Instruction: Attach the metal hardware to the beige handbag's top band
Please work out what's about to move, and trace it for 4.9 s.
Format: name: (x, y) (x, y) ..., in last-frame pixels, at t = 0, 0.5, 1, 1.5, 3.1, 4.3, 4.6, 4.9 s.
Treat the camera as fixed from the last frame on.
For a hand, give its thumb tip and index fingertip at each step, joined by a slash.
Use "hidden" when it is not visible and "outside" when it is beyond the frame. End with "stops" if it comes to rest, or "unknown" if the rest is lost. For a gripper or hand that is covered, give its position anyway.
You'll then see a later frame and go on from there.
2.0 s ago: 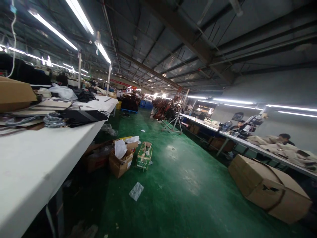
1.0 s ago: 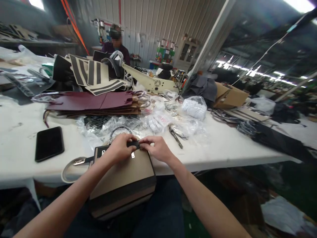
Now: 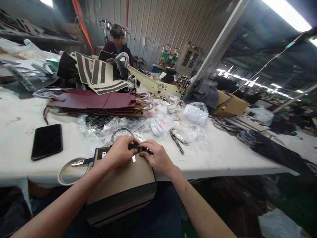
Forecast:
dark metal pliers: (177, 142) (177, 142) (177, 142) (177, 142) (187, 144) (148, 142) (148, 142) (153, 143)
right hand: (142, 152)/(138, 148) (142, 152)/(138, 148) (142, 152)/(139, 148) (142, 152)/(139, 149) (188, 129)/(186, 140) (137, 126)/(144, 143) (141, 124)/(146, 141) (146, 120)/(154, 137)

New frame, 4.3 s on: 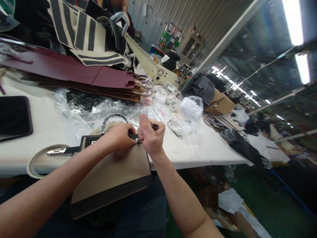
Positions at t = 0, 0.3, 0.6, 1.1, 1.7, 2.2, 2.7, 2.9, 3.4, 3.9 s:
dark metal pliers: (146, 132) (148, 132) (153, 135) (143, 134) (147, 132) (144, 125) (147, 131) (151, 132) (146, 132) (147, 128)
right hand: (142, 113)/(146, 134) (147, 111)/(148, 131) (155, 107)/(158, 128) (143, 101)/(149, 116) (143, 112)/(146, 131) (141, 89)/(148, 111) (146, 107)/(150, 127) (156, 106)/(156, 129) (143, 115)/(144, 135) (146, 101)/(149, 123)

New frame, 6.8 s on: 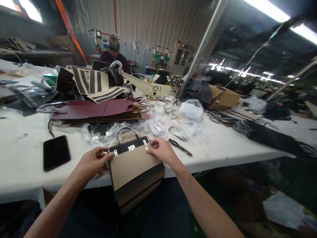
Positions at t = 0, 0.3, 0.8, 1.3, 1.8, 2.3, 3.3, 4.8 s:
beige handbag with black trim: (136, 169) (136, 167) (136, 167) (136, 170) (137, 168) (137, 169) (132, 171) (130, 174)
dark metal pliers: (180, 147) (180, 147) (180, 147) (180, 147) (179, 145) (188, 144) (122, 142) (121, 144)
left hand: (117, 152)/(110, 151) (118, 151)/(111, 149) (119, 151)/(112, 148) (119, 152)/(114, 149) (117, 152)/(114, 153) (117, 153)/(115, 151) (113, 154)/(116, 145) (114, 156)/(117, 154)
right hand: (148, 151)/(150, 145) (155, 148)/(154, 143) (151, 130)/(149, 128) (129, 149)/(127, 144) (170, 134)/(171, 135) (184, 133)/(184, 134) (100, 127)/(114, 142) (105, 115)/(114, 129)

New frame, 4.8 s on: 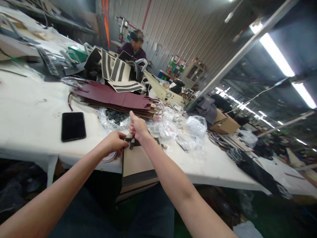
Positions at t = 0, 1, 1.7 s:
dark metal pliers: (134, 136) (134, 129) (138, 134)
right hand: (132, 105)/(135, 121) (136, 100)/(138, 117) (139, 115)/(139, 131)

